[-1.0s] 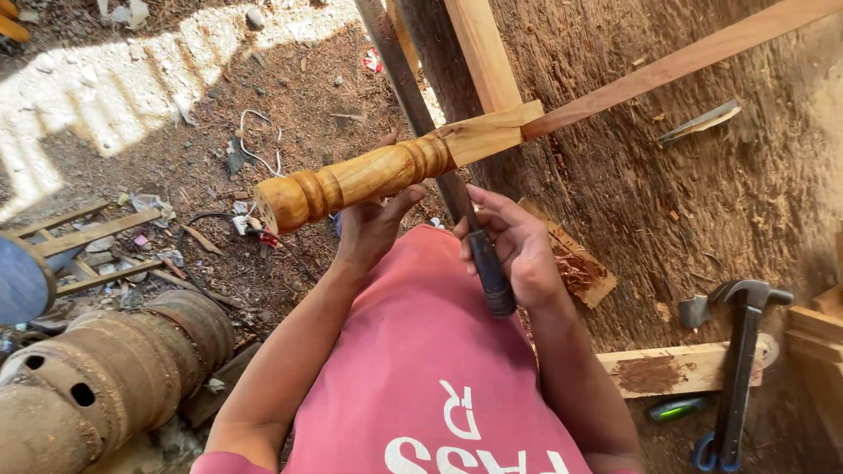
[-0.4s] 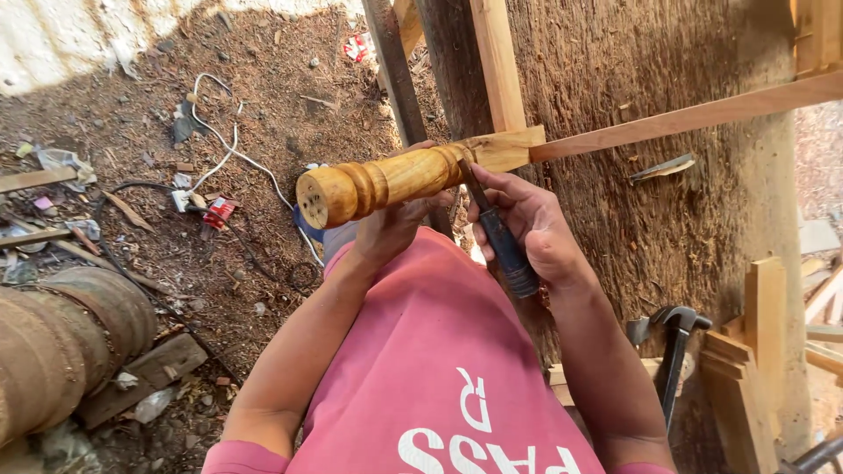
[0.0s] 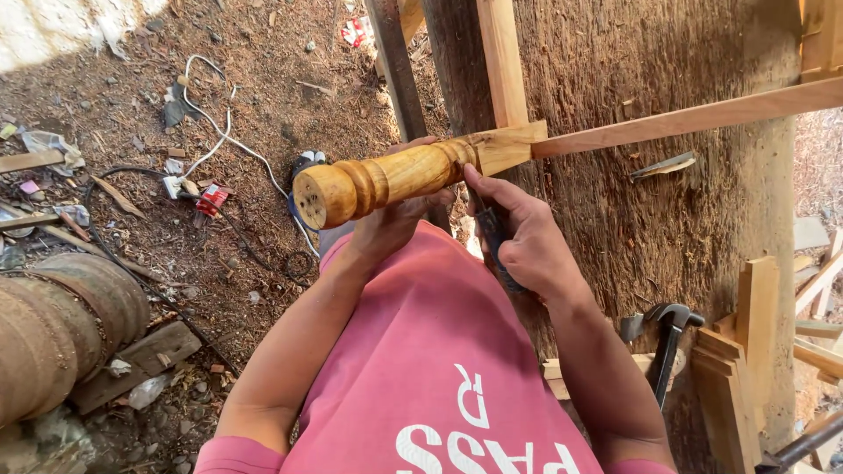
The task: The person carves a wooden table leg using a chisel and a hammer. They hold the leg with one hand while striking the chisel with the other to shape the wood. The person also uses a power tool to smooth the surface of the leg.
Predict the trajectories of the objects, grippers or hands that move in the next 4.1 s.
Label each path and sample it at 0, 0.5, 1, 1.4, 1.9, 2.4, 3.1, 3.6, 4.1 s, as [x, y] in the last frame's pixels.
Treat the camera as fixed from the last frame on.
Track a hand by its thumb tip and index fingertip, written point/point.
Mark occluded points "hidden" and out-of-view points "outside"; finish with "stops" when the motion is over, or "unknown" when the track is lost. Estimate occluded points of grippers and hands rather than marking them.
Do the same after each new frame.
chisel with dark handle: [491, 232] [506, 214] [501, 214] [496, 218] [504, 216] [512, 213] [507, 210] [516, 207] [524, 204]
right hand: [513, 252]/[466, 175] [522, 223]/[466, 172] [508, 223]/[463, 175] [508, 226]/[462, 174] [505, 221]/[457, 166] [538, 226]/[469, 156] [535, 215]/[459, 162] [542, 196]/[464, 175] [548, 211]/[474, 164]

